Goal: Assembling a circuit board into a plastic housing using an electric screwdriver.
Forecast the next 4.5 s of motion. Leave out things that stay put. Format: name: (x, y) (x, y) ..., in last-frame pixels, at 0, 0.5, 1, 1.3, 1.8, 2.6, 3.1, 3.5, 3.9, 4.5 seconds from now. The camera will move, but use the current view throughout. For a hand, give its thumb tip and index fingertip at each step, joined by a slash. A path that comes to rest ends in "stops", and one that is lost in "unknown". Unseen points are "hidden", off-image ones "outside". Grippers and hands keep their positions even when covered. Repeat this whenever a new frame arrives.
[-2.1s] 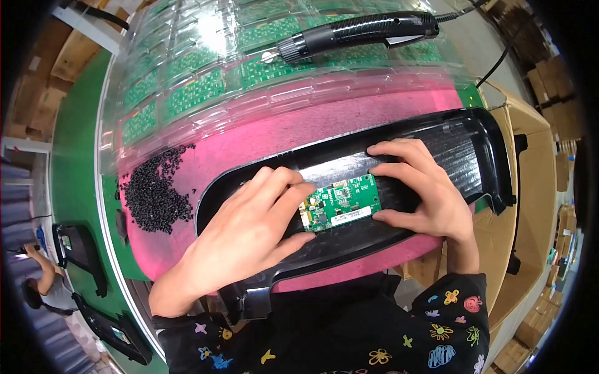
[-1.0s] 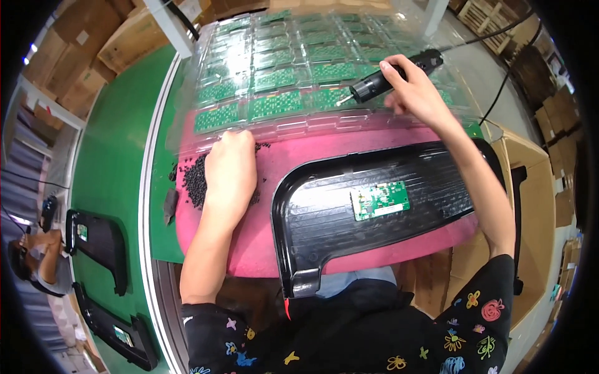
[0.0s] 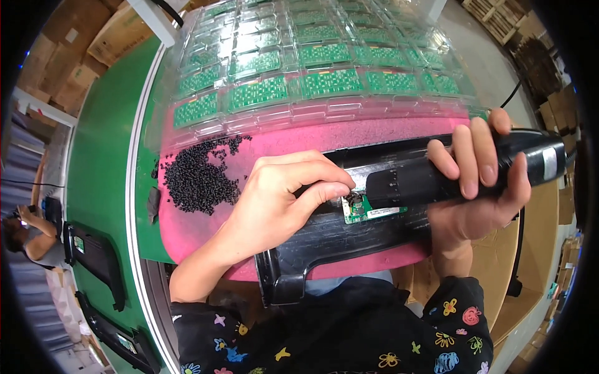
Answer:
black electric screwdriver: (459, 173) (463, 182) (460, 182) (468, 183) (497, 148) (481, 145) (481, 138) (478, 212) (465, 214) (446, 161)
bunch of small black screws: (351, 192) (354, 191) (348, 191) (354, 192) hidden hidden hidden (361, 202) (351, 193) (333, 168)
left hand: (341, 190)/(347, 181) (342, 193)/(346, 181) (336, 198)/(343, 180) (343, 198)/(344, 184) (343, 207)/(348, 192) (340, 216)/(356, 198) (339, 213)/(349, 200) (347, 208)/(349, 197) (342, 201)/(342, 190) (324, 176)/(324, 166)
right hand: (525, 156)/(502, 120) (535, 169)/(518, 138) (522, 171)/(502, 132) (513, 178)/(493, 132) (517, 138)/(495, 102) (487, 125)/(472, 105) (473, 130)/(450, 107) (559, 245)/(556, 181) (559, 255)/(553, 171) (450, 155)/(414, 113)

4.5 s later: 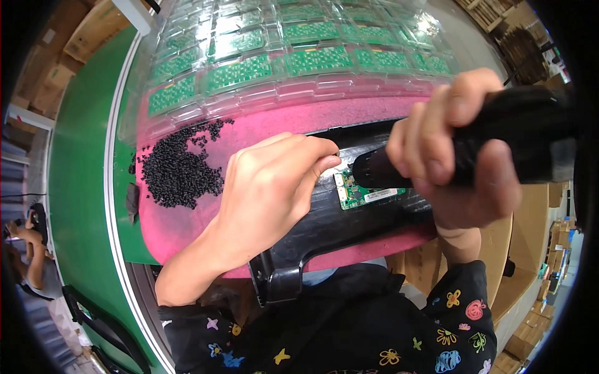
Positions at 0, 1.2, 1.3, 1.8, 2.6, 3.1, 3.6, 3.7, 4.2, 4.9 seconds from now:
black electric screwdriver: (468, 150) (463, 162) (465, 168) (496, 164) (491, 165) (476, 190) (469, 186) (467, 194) (461, 169) (393, 41)
bunch of small black screws: (337, 154) (352, 178) (354, 181) hidden hidden (363, 190) hidden hidden hidden hidden
left hand: (327, 163)/(328, 153) (340, 186)/(341, 174) (344, 188)/(344, 176) (336, 177)/(332, 172) (339, 187)/(334, 175) (352, 201)/(346, 184) (336, 182)/(331, 168) (336, 181)/(331, 168) (332, 158)/(328, 149) (310, 145)/(304, 123)
right hand: (507, 161)/(457, 107) (545, 160)/(511, 119) (549, 169)/(518, 128) (533, 161)/(503, 128) (519, 168)/(486, 131) (565, 202)/(542, 160) (491, 213)/(453, 162) (466, 240)/(439, 176) (441, 228)/(401, 155) unknown

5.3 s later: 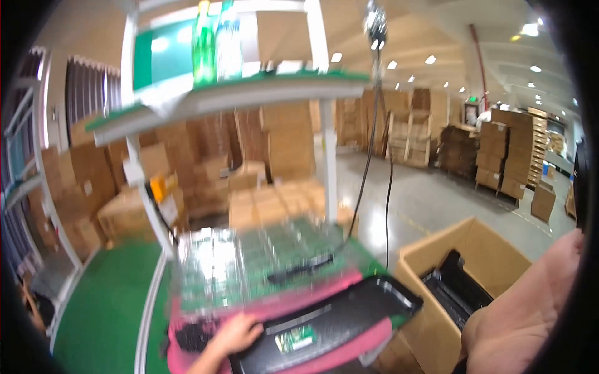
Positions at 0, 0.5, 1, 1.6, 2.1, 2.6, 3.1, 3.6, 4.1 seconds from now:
black plastic housing: (309, 332) (309, 332) (304, 330) (119, 305) (86, 331) (93, 342) (102, 354) (116, 370) (116, 370)
green circuit board: (296, 338) (296, 338) (302, 334) (126, 319) (92, 335) (99, 345) (107, 357) (120, 372) (120, 372)
black plastic housing: hidden hidden hidden hidden (454, 303) (455, 310) (505, 233) (345, 320) (310, 332)
left hand: (260, 329)/(260, 323) (267, 316)/(265, 309) (261, 326)/(253, 323) (130, 359)/(128, 352) (99, 326)/(103, 323) (127, 313)/(124, 303) (213, 300)/(214, 296) (291, 324)/(291, 301) (262, 330)/(261, 321)
right hand: (446, 336)/(505, 279) outside/(521, 346) outside (420, 326)/(417, 327) (451, 311)/(466, 293) (451, 311)/(465, 301) (516, 214)/(514, 219) (379, 329)/(376, 331) (322, 317)/(308, 306)

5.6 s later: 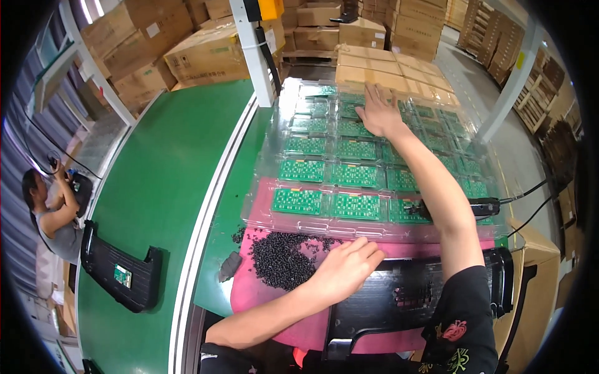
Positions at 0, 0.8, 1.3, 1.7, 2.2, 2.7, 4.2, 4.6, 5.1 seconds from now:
black electric screwdriver: (463, 208) (463, 208) (463, 208) (463, 208) (463, 208) (463, 208) (471, 290) stops
green circuit board: hidden (418, 277) (411, 289) (405, 293) stops
left hand: (368, 268)/(376, 256) (397, 285)/(418, 252) (378, 302)/(399, 269) (375, 310)/(389, 280) (369, 309)/(386, 280) (371, 308)/(387, 279) (386, 313)/(387, 301) (378, 306)/(386, 299) (383, 284)/(387, 281)
right hand: (363, 109)/(369, 88) (427, 287)/(450, 256) (426, 301)/(437, 273) (420, 304)/(427, 279) (418, 306)/(426, 281) (422, 304)/(429, 276) (506, 300)/(477, 279) (496, 317)/(470, 287) (517, 298)/(494, 278)

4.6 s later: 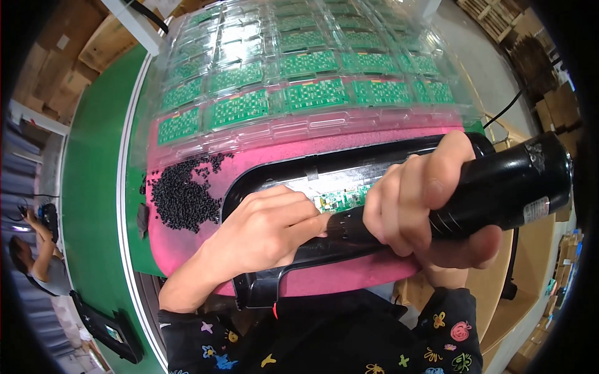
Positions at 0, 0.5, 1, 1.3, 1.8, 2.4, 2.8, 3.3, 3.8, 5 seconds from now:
black electric screwdriver: (454, 201) (460, 201) (460, 223) (455, 233) (458, 236) (456, 234) (463, 235) (463, 236) (460, 237) (462, 243)
left hand: (317, 234)/(324, 222) (309, 200)/(311, 195) (331, 233)/(323, 220) (327, 237)/(321, 222) (322, 231)/(329, 218) (309, 225)/(319, 218) (324, 228)/(321, 218) (326, 233)/(322, 219) (330, 239)/(324, 226) (336, 242)/(330, 225)
right hand: (523, 256)/(449, 187) (550, 208)/(498, 166) (549, 255)/(525, 198) (542, 274)/(516, 207) (528, 291)/(514, 219) (531, 286)/(519, 221) (530, 294)/(525, 229) (533, 286)/(527, 226) (531, 287)/(525, 225) (521, 302)/(518, 237)

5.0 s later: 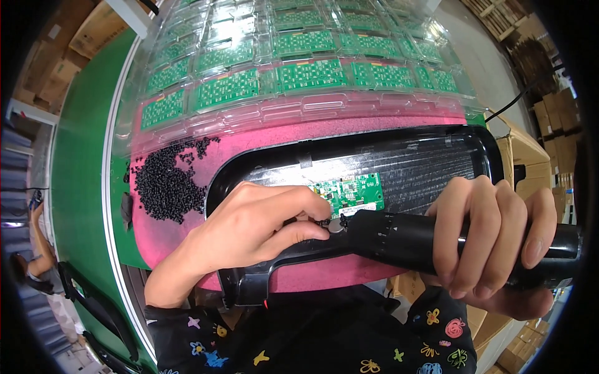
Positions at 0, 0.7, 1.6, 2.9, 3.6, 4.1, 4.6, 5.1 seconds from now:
black electric screwdriver: (463, 245) (480, 168) (472, 156) (415, 188) (395, 177) (445, 207) (434, 212) (376, 258)
left hand: (323, 235)/(318, 217) (310, 223)/(308, 208) (310, 215)/(309, 204) (292, 176)/(287, 173) (299, 199)/(292, 188) (314, 213)/(311, 200) (305, 201)/(308, 194) (308, 190)/(303, 181)
right hand: (523, 314)/(526, 243) (530, 182)/(481, 131) (482, 153)/(439, 118) (470, 207)/(398, 126) (399, 198)/(370, 137) (545, 224)/(496, 171) (515, 250)/(444, 175) (348, 338)/(344, 238)

